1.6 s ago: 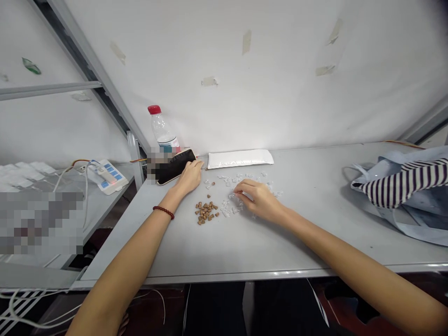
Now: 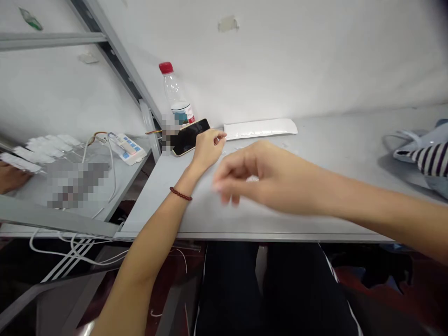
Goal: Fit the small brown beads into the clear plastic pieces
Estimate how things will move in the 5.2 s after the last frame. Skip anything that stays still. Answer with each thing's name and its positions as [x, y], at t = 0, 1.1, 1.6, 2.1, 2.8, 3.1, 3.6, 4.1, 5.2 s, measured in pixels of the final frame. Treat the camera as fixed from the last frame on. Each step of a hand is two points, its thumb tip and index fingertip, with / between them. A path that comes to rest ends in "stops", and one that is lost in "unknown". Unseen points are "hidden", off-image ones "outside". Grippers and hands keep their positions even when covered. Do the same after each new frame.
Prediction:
left hand: [223, 140]/[226, 138] [231, 168]/[229, 170] [252, 150]/[250, 151] [253, 151]/[252, 152] [258, 162]/[263, 161] [261, 173]/[264, 165] [266, 175]/[262, 168] [259, 164]/[257, 158] [234, 154]/[236, 145]

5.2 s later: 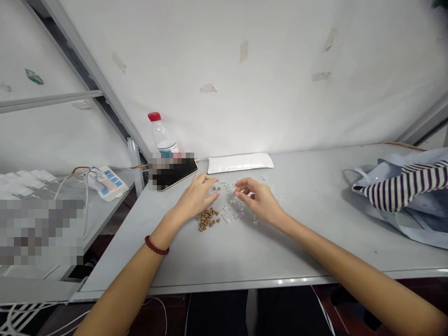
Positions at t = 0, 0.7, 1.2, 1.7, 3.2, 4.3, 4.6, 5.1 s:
clear plastic piece: hidden hidden [235, 191] [231, 195] [229, 199] hidden hidden hidden
left hand: [217, 192]/[219, 182] [210, 186]/[213, 183] [236, 193]/[239, 191] [215, 211]/[221, 214] [231, 201]/[234, 197] [211, 194]/[212, 192] [219, 207]/[218, 206] [221, 222]/[218, 224]
right hand: [238, 193]/[235, 189] [236, 200]/[230, 197] [234, 188]/[231, 200] [233, 194]/[230, 197] [232, 199]/[226, 206] [262, 225]/[255, 223] [260, 216]/[252, 222] [256, 213]/[253, 215]

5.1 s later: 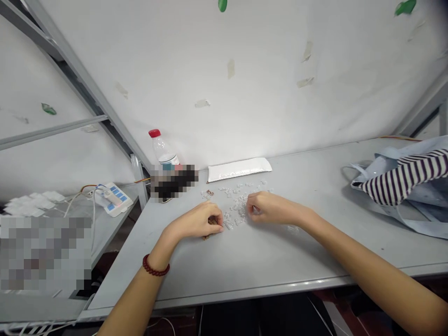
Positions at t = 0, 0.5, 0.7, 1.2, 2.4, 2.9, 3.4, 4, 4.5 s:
left hand: [223, 228]/[221, 230] [232, 213]/[231, 217] [229, 210]/[231, 214] [231, 212]/[231, 219] [233, 212]/[231, 222] [235, 214]/[237, 225] [222, 204]/[220, 210] [216, 214]/[218, 215] [216, 217]/[216, 223]
right hand: [257, 216]/[254, 219] [236, 211]/[235, 213] [235, 210]/[232, 212] [235, 205]/[232, 208] [233, 201]/[234, 210] [232, 203]/[235, 210] [234, 208]/[235, 205] [237, 209]/[229, 210] [238, 207]/[228, 207]

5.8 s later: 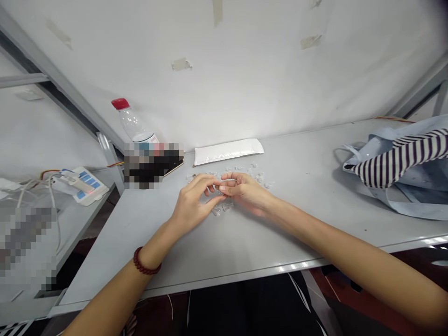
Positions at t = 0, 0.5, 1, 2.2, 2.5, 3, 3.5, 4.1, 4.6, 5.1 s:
clear plastic piece: hidden hidden hidden [226, 172] [223, 178] [216, 189] [215, 191] [216, 192] hidden hidden
left hand: [223, 195]/[224, 185] [207, 192]/[205, 188] [197, 190]/[200, 186] [198, 202]/[200, 202] [201, 207]/[202, 213] [199, 207]/[203, 213] [203, 199]/[205, 200] [213, 191]/[217, 192] [219, 196]/[224, 190] [209, 192]/[210, 187]
right hand: [219, 189]/[222, 179] [236, 178]/[230, 181] [227, 189]/[218, 191] [229, 175]/[226, 171] [227, 180]/[222, 177] [218, 191]/[214, 190] [217, 193]/[212, 196] [215, 194]/[215, 201] [216, 191]/[219, 201] [234, 182]/[235, 189]

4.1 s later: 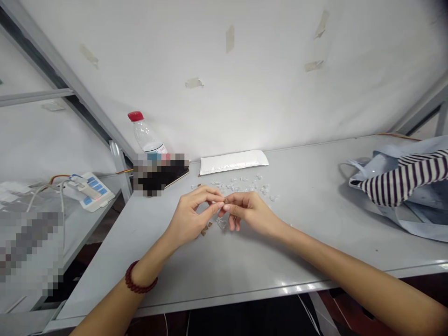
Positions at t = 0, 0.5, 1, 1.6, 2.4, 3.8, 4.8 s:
left hand: [221, 203]/[225, 204] [226, 208]/[231, 202] [216, 203]/[216, 198] [214, 225]/[212, 228] [212, 213]/[215, 217] [222, 201]/[226, 199] [221, 210]/[220, 205]
right hand: [223, 206]/[222, 214] [224, 203]/[226, 213] [241, 195]/[242, 201] [221, 217]/[217, 213] [225, 211]/[224, 213] [222, 205]/[225, 205] [237, 206]/[234, 202]

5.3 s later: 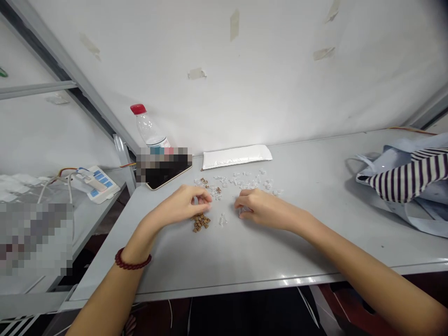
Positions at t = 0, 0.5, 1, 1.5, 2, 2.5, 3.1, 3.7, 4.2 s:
clear plastic piece: hidden hidden [233, 202] [227, 197] [227, 197] [225, 198] [227, 191] stops
small brown bead: hidden hidden [216, 191] [223, 194] [225, 197] [222, 195] [224, 190] hidden hidden
left hand: [211, 207]/[211, 207] [207, 222]/[213, 225] [215, 193]/[219, 192] [224, 195]/[224, 195] [227, 198]/[226, 197] [225, 193]/[222, 192] [223, 189]/[222, 187] [225, 196]/[232, 195] [228, 198]/[230, 191]
right hand: [245, 213]/[240, 218] [242, 210]/[239, 217] [235, 207]/[232, 205] [227, 198]/[227, 199] [226, 198]/[232, 195] [226, 203]/[228, 198] [228, 198]/[230, 192] [227, 198]/[231, 192] [225, 196]/[231, 187]

